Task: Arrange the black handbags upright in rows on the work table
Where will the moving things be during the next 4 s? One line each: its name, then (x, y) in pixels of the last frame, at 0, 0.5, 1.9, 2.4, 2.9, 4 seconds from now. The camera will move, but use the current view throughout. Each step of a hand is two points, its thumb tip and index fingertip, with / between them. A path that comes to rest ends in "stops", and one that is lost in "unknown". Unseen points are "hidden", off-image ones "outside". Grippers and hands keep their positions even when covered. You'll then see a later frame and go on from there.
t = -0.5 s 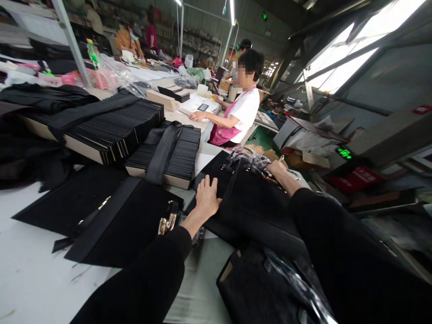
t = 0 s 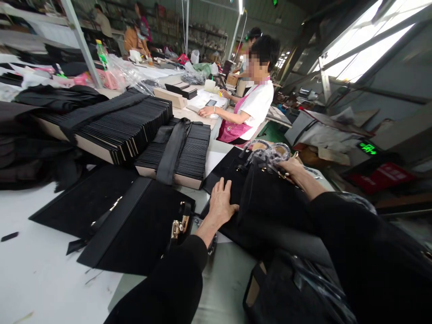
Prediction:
bunch of black handbags with plastic-wrapped handles: (263, 198) (287, 206) hidden hidden hidden hidden
right hand: (273, 164)/(278, 164) (298, 151)/(304, 143) unknown

